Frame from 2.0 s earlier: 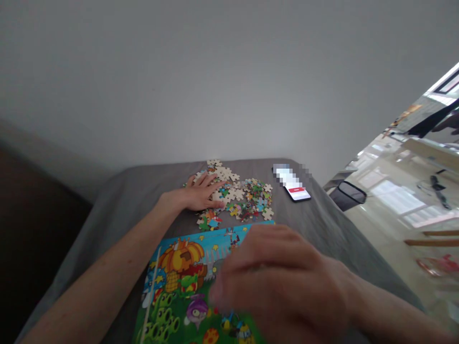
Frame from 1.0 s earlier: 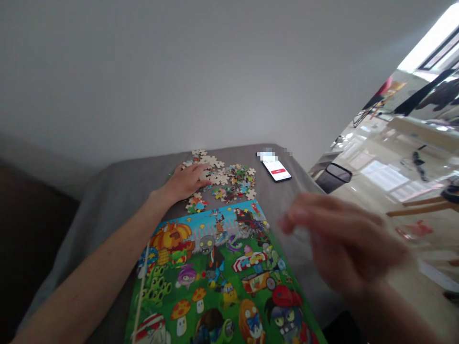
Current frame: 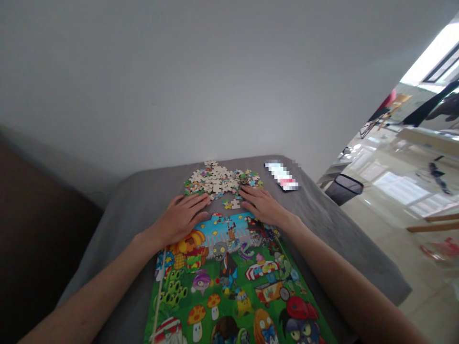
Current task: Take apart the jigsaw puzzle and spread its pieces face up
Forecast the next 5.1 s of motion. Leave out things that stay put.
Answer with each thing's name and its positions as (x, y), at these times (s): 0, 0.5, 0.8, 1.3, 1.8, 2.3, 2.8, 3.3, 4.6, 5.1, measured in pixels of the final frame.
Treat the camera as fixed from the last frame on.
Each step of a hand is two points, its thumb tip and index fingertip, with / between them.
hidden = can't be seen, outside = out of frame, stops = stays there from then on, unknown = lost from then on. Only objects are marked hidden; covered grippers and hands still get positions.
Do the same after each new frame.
left hand: (208, 211)/(211, 200) (202, 206)/(203, 199) (206, 194)/(207, 185) (235, 193)/(236, 184) (213, 202)/(215, 189) (241, 187)/(242, 178) (226, 192)/(225, 181) (199, 214)/(197, 194) (198, 227)/(205, 210) (216, 224)/(224, 210)
right hand: (241, 205)/(236, 194) (245, 199)/(243, 193) (250, 193)/(247, 182) (249, 197)/(243, 194) (241, 204)/(234, 194) (246, 199)/(241, 190) (240, 216)/(231, 199) (245, 211)/(239, 196) (244, 214)/(244, 218) (235, 208)/(229, 202)

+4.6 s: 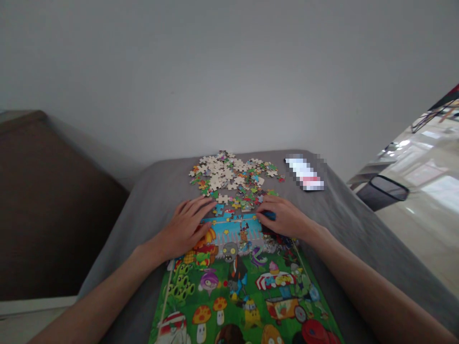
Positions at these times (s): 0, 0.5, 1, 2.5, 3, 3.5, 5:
left hand: (209, 222)/(216, 204) (226, 221)/(236, 206) (225, 226)/(231, 220) (221, 190)/(220, 192) (214, 191)/(217, 189) (209, 170)/(211, 169) (200, 202)/(202, 191)
right hand: (258, 214)/(257, 218) (247, 205)/(242, 198) (249, 205)/(247, 206) (259, 202)/(253, 195) (255, 203)/(250, 200) (247, 202)/(245, 205) (261, 197)/(255, 199)

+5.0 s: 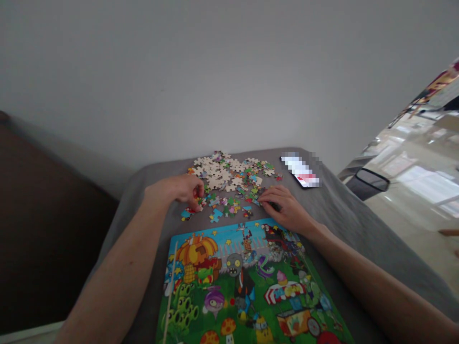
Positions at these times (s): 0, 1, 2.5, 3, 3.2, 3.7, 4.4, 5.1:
right hand: (263, 202)/(257, 204) (264, 203)/(256, 206) (265, 203)/(258, 205) (266, 203)/(258, 205) (265, 203)/(258, 205) (265, 203)/(258, 205) (267, 197)/(258, 194) (261, 192)/(255, 188)

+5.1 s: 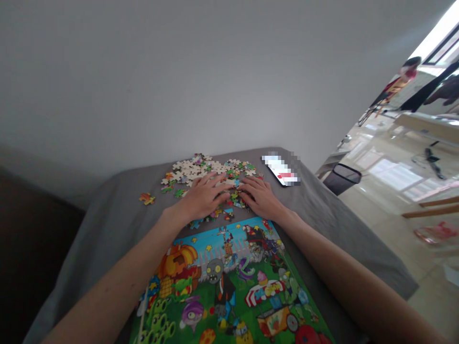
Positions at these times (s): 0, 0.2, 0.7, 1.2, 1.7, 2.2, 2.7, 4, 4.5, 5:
pile of loose jigsaw pieces: (212, 183) (212, 182) (213, 182) (213, 182) (215, 183) (215, 184) (215, 186) (212, 189) (213, 197) (212, 195)
left hand: (226, 193)/(230, 186) (230, 198)/(234, 191) (225, 194)/(228, 194) (227, 202)/(235, 199) (224, 192)/(228, 196) (220, 191)/(223, 189) (216, 186)/(218, 187) (199, 186)/(202, 183) stops
right hand: (242, 193)/(237, 190) (244, 193)/(237, 190) (249, 193)/(242, 191) (250, 191)/(240, 190) (250, 192)/(241, 187) (250, 185)/(245, 179) (256, 186)/(251, 186) (257, 190)/(249, 184) (251, 170)/(248, 163) (255, 173)/(253, 171)

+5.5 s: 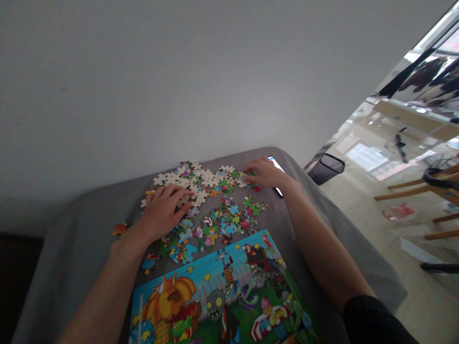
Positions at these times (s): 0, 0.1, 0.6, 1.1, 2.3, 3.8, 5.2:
right hand: (245, 177)/(244, 172) (245, 178)/(244, 174) (244, 174)/(245, 171) (240, 186)/(242, 177) (250, 194)/(245, 184) (248, 199)/(248, 196) (216, 206)/(215, 202)

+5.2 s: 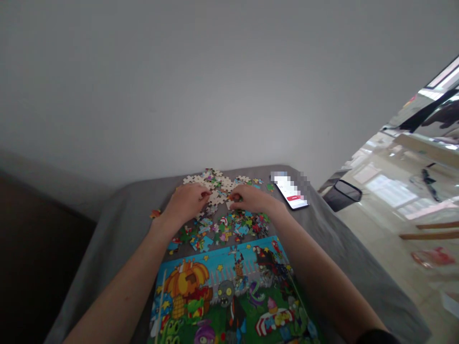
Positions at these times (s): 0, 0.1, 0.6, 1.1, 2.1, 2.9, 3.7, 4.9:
left hand: (209, 196)/(210, 197) (209, 203)/(209, 203) (217, 215)/(215, 208) (217, 211)/(214, 212) (205, 201)/(206, 195) (209, 200)/(210, 198) (214, 206)/(214, 204) (213, 193)/(214, 197)
right hand: (232, 208)/(232, 204) (232, 209)/(230, 203) (232, 210)/(233, 207) (224, 208)/(224, 209) (224, 209)/(218, 206) (232, 198)/(226, 192) (235, 199)/(226, 192) (256, 185)/(250, 172)

